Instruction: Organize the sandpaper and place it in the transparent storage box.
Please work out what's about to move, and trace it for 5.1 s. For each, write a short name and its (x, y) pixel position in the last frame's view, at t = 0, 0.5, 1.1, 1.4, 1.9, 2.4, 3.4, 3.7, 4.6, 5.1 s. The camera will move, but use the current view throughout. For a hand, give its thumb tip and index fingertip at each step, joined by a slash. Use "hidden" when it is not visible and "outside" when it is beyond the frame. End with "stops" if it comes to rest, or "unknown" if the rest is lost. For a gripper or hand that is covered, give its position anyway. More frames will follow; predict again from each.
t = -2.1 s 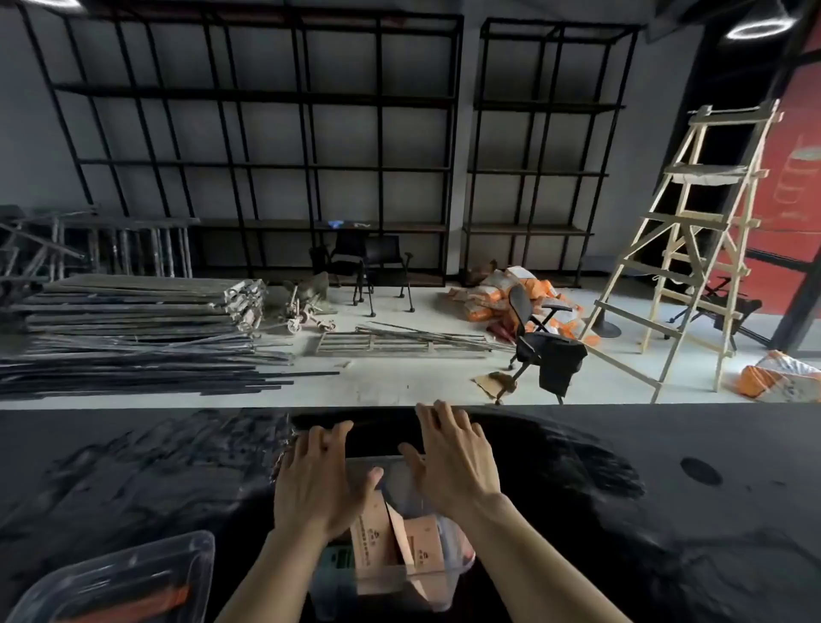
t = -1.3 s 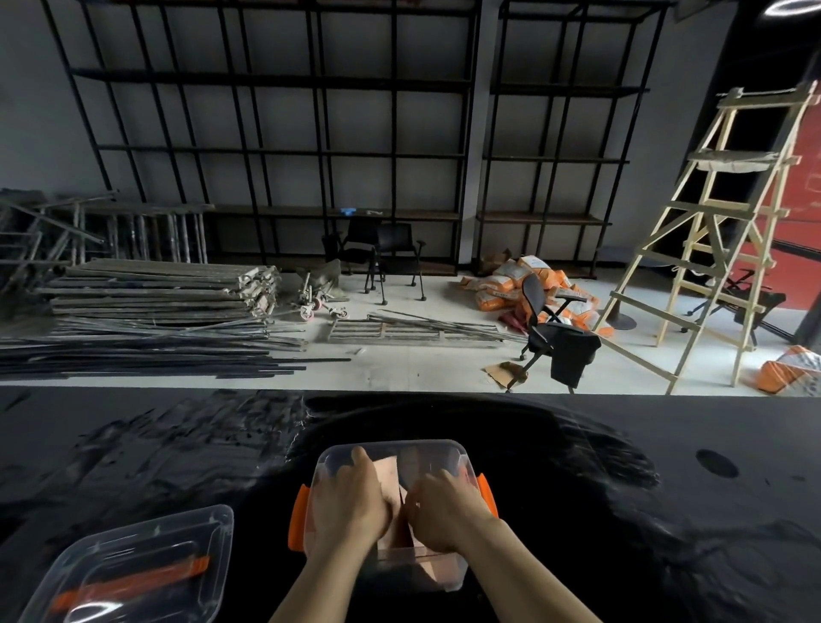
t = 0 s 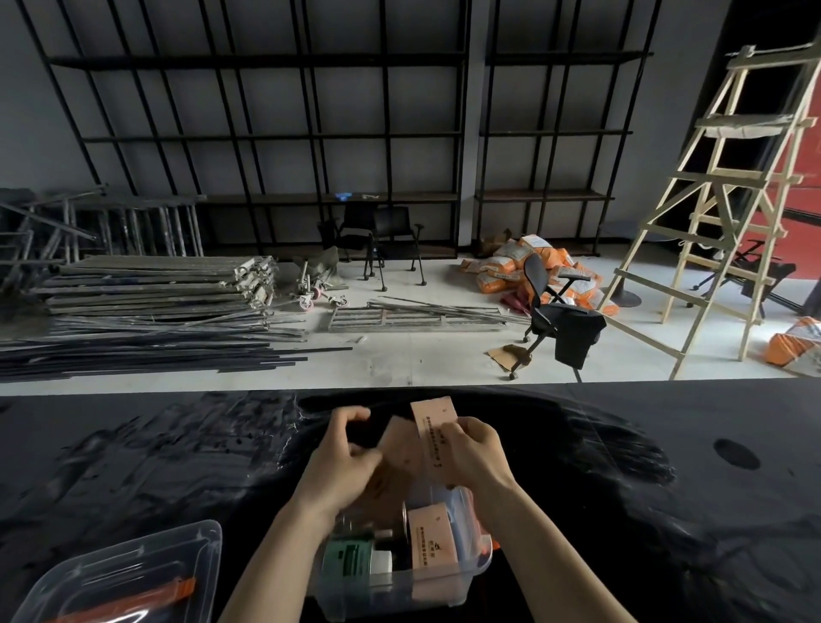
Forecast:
stack of pink sandpaper sheets: (423, 456) (449, 432) (445, 436) (451, 435) (409, 415) (411, 381) (416, 411) (407, 415) (410, 406) (424, 405)
left hand: (377, 451)/(372, 419) (425, 501)/(415, 533) (425, 549)/(409, 515) (414, 512)/(416, 511) (406, 398)/(412, 412) (406, 385)/(406, 376) (368, 373)/(365, 360) (345, 380)/(357, 367) (411, 399)/(419, 387) (424, 397)/(424, 402)
right hand: (447, 428)/(437, 433) (458, 411)/(456, 418) (456, 417)/(454, 424) (458, 417)/(453, 428) (423, 408)/(411, 404) (421, 408)/(423, 395) (449, 381)/(449, 404) (432, 377)/(413, 411) (452, 359)/(426, 373) (433, 368)/(410, 383)

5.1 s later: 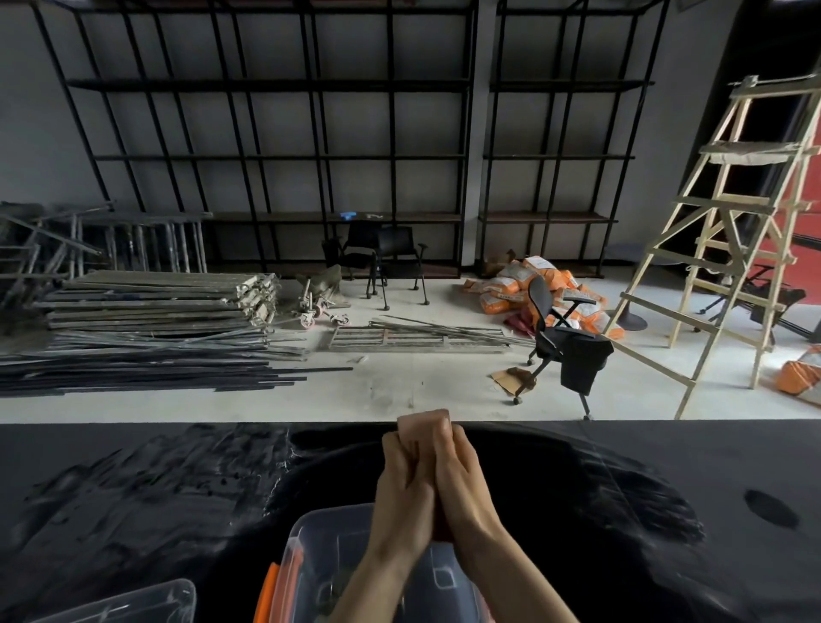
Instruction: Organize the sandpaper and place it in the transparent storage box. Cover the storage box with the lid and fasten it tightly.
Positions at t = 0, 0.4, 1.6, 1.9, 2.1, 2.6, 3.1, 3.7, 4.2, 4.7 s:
stack of pink sandpaper sheets: (426, 460) (420, 544) (441, 602) (445, 616) outside stops
transparent storage box with orange latches: (382, 574) (382, 574) (402, 594) (406, 597) (408, 591) (390, 589) (408, 599) (358, 618) outside outside
dark cylinder with metal cap: hidden hidden (385, 589) (385, 589) (385, 589) (385, 589) (364, 599) (344, 609) (282, 593) (313, 581)
left hand: (426, 447)/(426, 452) (418, 512)/(414, 515) unknown
right hand: (436, 415)/(411, 431) (464, 456)/(474, 451) (460, 494)/(457, 519) (455, 500)/(452, 524) (454, 493)/(450, 520) (444, 483)/(441, 503) (462, 495)/(460, 507) (419, 613)/(414, 605) (408, 589)/(409, 609) outside/(357, 621)

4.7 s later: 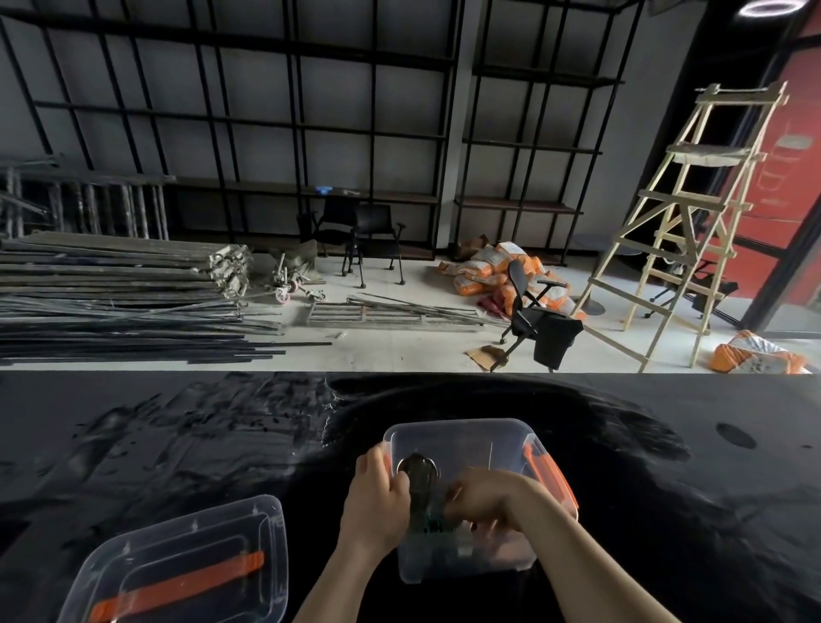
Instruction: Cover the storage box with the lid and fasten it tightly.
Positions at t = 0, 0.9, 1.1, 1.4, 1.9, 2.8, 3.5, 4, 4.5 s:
transparent lid with orange handle: (177, 584) (177, 584) (177, 584) (177, 584) (190, 563) (451, 385) (472, 374) (473, 443) (478, 473)
left hand: (400, 469)/(395, 451) (412, 455)/(402, 452) (360, 443)/(330, 419) (148, 503)/(130, 504) (84, 559)/(94, 594) (372, 401)/(369, 384) (389, 351)/(376, 348) (387, 432)/(377, 398) (425, 458)/(399, 433)
right hand: (447, 515)/(440, 515) (423, 453)/(430, 486) (415, 411)/(409, 425) (264, 480)/(268, 491) (272, 525)/(280, 540) (525, 384)/(523, 377) (545, 345)/(543, 360) (533, 401)/(537, 411) (538, 452)/(545, 453)

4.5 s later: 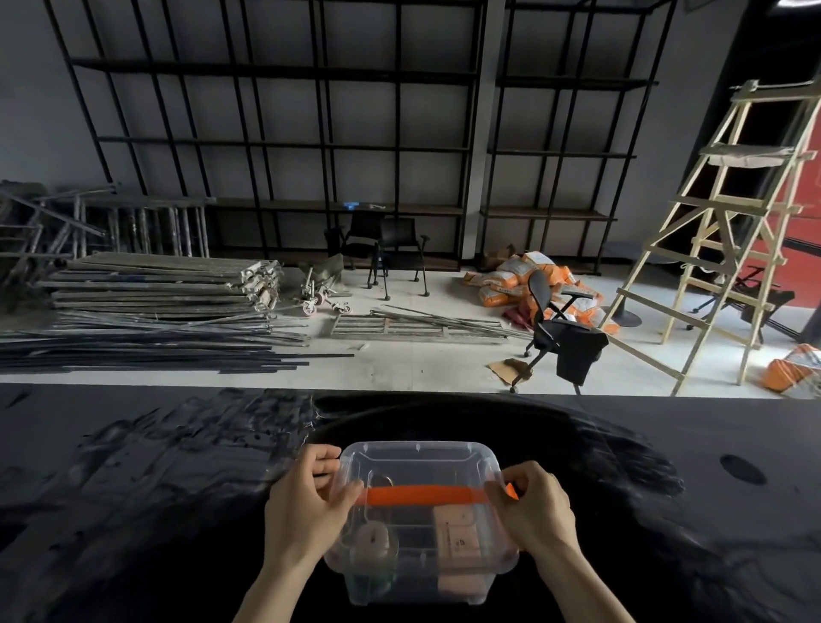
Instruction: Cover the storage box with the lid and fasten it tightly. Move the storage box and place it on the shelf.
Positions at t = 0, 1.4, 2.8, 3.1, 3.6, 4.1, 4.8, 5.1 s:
stack of pink sandpaper sheets: (459, 548) (456, 513) outside outside hidden hidden hidden hidden
transparent storage box with orange latches: (419, 532) (419, 494) outside outside hidden hidden hidden hidden
transparent lid with orange handle: (421, 501) (419, 463) outside outside hidden hidden hidden hidden
green bottle with white cap: (372, 554) (375, 515) outside outside hidden hidden hidden hidden
dark cylinder with metal cap: (376, 495) (378, 463) outside outside hidden hidden hidden hidden
left hand: (365, 484)/(343, 457) (359, 442)/(350, 429) outside outside unknown
right hand: (487, 482)/(495, 483) (482, 440)/(485, 437) outside unknown

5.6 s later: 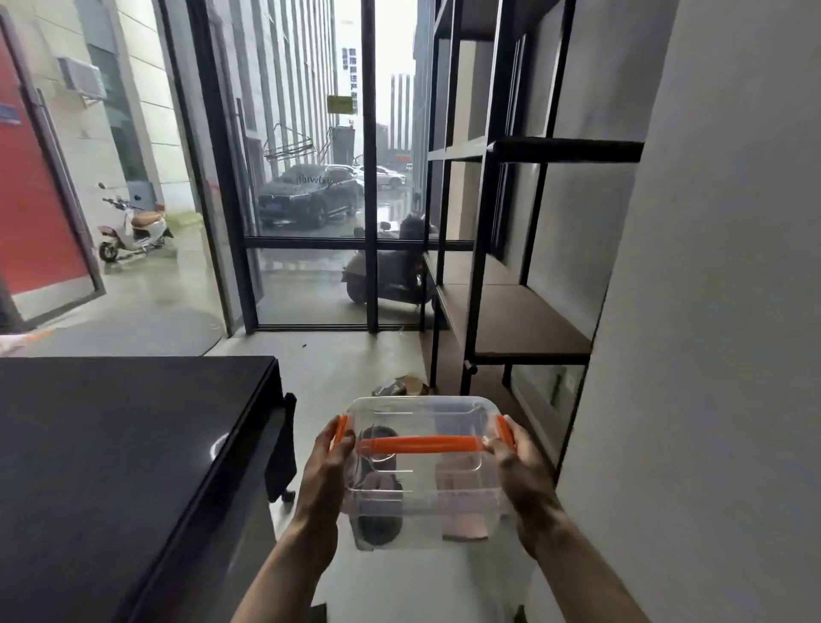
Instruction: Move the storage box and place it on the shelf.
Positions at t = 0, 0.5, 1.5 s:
stack of pink sandpaper sheets: (463, 500) (420, 358) (396, 264)
transparent storage box with orange latches: (422, 484) (398, 351) (384, 261)
transparent lid with orange handle: (422, 448) (397, 334) (384, 253)
green bottle with white cap: (378, 505) (374, 363) (371, 265)
dark cylinder with metal cap: (377, 446) (373, 335) (371, 251)
left hand: (353, 426)/(346, 413) (357, 318)/(355, 320) (363, 243)/(362, 246)
right hand: (492, 433)/(505, 415) (432, 321)/(442, 318) (403, 248)/(408, 250)

